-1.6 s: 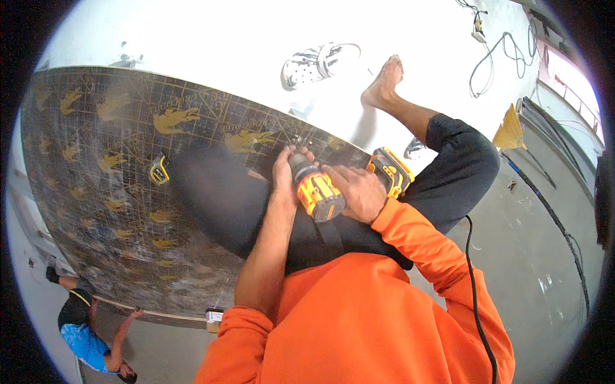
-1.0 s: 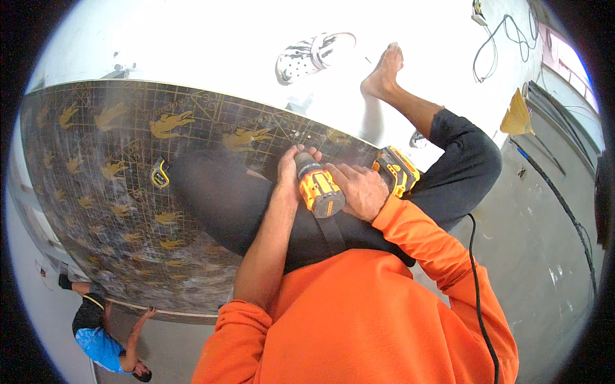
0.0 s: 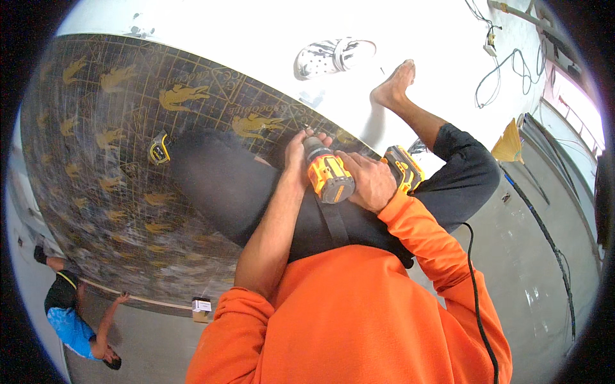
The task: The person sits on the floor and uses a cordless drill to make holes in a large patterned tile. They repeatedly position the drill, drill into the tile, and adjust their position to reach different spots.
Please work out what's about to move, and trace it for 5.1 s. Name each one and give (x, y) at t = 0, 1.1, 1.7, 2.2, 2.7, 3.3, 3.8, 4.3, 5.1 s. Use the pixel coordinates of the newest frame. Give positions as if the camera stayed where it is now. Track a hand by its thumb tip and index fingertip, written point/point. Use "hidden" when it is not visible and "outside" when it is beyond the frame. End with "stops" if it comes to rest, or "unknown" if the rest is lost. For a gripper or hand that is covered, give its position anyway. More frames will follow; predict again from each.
orange and black cordless drill: (339, 176) (344, 177) (349, 183) stops
left hand: (304, 131)/(312, 132) (313, 148)/(327, 154) (317, 159)/(328, 161) stops
right hand: (343, 184)/(338, 153) (342, 185)/(339, 158) (347, 188)/(344, 164) (350, 187)/(344, 161) (353, 185)/(347, 160) (352, 184)/(349, 161) (353, 185)/(344, 157) (353, 183)/(346, 159) (354, 179)/(349, 161)

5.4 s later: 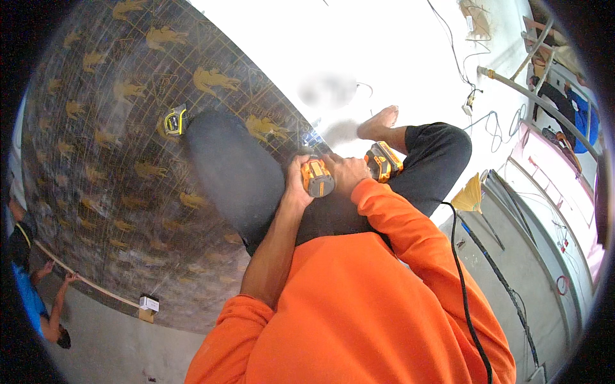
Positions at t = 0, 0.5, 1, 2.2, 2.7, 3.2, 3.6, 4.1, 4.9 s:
orange and black cordless drill: (327, 176) (326, 174) (328, 176) (329, 176) (334, 173) (382, 152) (357, 169) (336, 181) (334, 177)
left hand: (304, 155)/(313, 156) (303, 154)/(312, 156) (305, 156)/(315, 157) (305, 157)/(314, 158) (297, 157)/(307, 162) (295, 139)/(282, 150) (299, 145)/(301, 150) (303, 158)/(322, 161) (304, 156)/(321, 156)
right hand: (330, 177)/(327, 158) (330, 174)/(328, 160) (332, 177)/(331, 161) (333, 176)/(330, 160) (343, 179)/(332, 156) (381, 160)/(377, 138) (360, 177)/(350, 154) (336, 189)/(334, 164) (336, 180)/(333, 161)

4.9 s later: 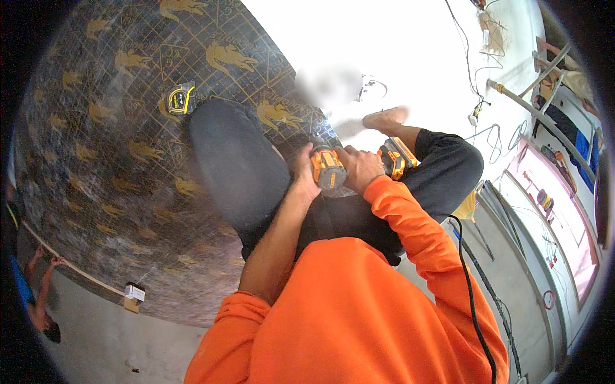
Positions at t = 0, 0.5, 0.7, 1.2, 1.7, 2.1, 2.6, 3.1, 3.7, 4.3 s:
orange and black cordless drill: (337, 167) (337, 170) (335, 171) (332, 164) (420, 159) (470, 198) (443, 168) (405, 148) (369, 118) (364, 114)
round yellow and black chalk line reel: hidden hidden hidden hidden hidden hidden hidden (296, 227) (286, 270) (273, 252)
left hand: (307, 142)/(325, 145) (309, 143)/(327, 148) (310, 144)/(327, 149) (306, 140)/(322, 143) (185, 142)/(181, 128) (291, 146)/(291, 127) (306, 147)/(304, 129) (295, 222)/(283, 214) (304, 210)/(279, 207) (280, 246)/(265, 242)
right hand: (340, 171)/(338, 151) (340, 175)/(338, 148) (342, 175)/(340, 149) (338, 169)/(337, 148) (412, 169)/(417, 149) (458, 203)/(464, 185) (432, 174)/(434, 154) (400, 152)/(395, 131) (360, 114)/(358, 102) (354, 107)/(344, 93)

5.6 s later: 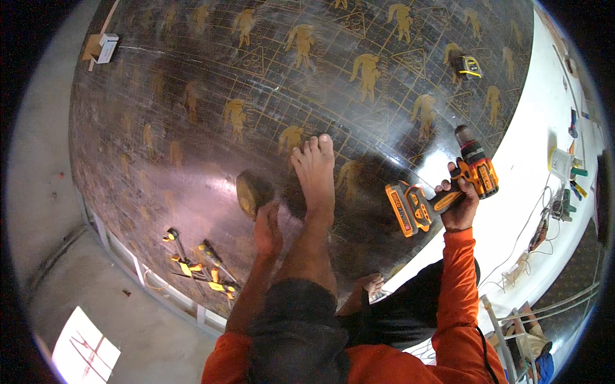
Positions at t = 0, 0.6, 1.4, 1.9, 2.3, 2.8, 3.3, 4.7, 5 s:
orange and black cordless drill: (459, 187) (466, 193) (434, 263) (381, 163) (361, 165) (354, 162) stops
left hand: (320, 153)/(317, 145) (283, 143)/(282, 135) (191, 42)/(193, 41) outside outside outside (294, 2)/outside (191, 47)/(186, 40) (178, 45)/(175, 38)
right hand: (461, 181)/(459, 160) (470, 194)/(466, 175) (438, 262)/(455, 227) (368, 164)/(390, 167) (350, 174)/(381, 168) (308, 90)/(329, 91) (291, 94)/(309, 89) (303, 102)/(314, 95) (308, 102)/(322, 97)

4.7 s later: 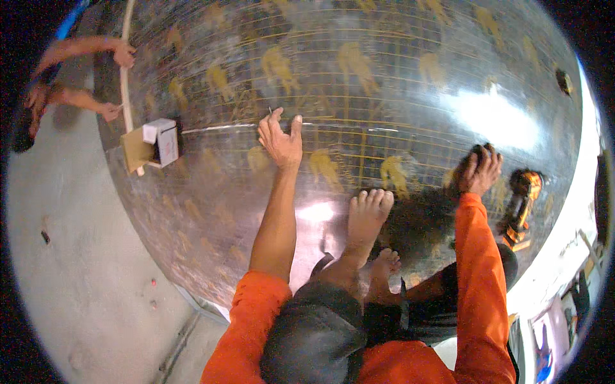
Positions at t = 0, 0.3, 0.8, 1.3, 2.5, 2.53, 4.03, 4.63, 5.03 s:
orange and black cordless drill: (523, 202) (523, 202) (523, 202) (523, 202) (523, 202) (523, 202) (521, 192) (560, 218) (491, 223)
left hand: (300, 118)/(280, 109) (265, 118)/(252, 110) (257, 120)/(247, 111) (253, 121)/(243, 111) (248, 118)/(239, 110) (248, 118)/(238, 109) (251, 117)/(240, 109) (438, 106)/(430, 85) (430, 97)/(436, 88)
right hand: (472, 154)/(481, 145) (479, 155)/(489, 147) (479, 157)/(490, 150) (477, 158)/(488, 151) (467, 156)/(479, 150) (467, 156)/(479, 150) (509, 197)/(529, 190) (557, 208)/(559, 205) (495, 211)/(502, 205)

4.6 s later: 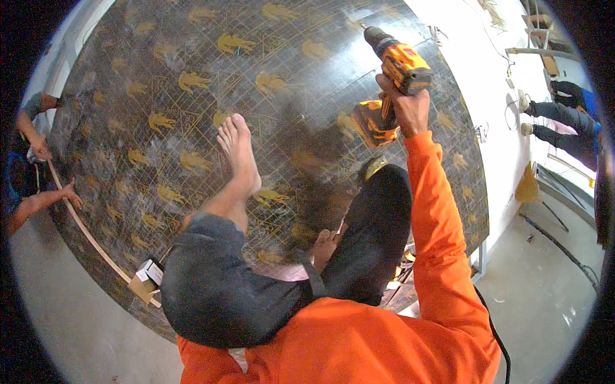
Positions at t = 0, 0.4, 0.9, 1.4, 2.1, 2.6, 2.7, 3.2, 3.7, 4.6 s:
orange and black cordless drill: (396, 82) (330, 148) (324, 165) (333, 156) (326, 141) (326, 132) (325, 133) (326, 140) (327, 140) (331, 142)
left hand: (240, 133)/(229, 126) (243, 127)/(242, 118) (292, 135)/(313, 142) (239, 120)/(238, 113) (238, 114)/(234, 106) (241, 114)/(237, 105) stops
right hand: (381, 81)/(387, 76) (328, 147)/(338, 135) (313, 180)/(333, 156) (329, 179)/(340, 158) (331, 167)/(334, 151) (331, 161)/(332, 146) (329, 159)/(329, 143) (329, 166)/(330, 151) (329, 168)/(330, 153) (330, 173)/(331, 155)

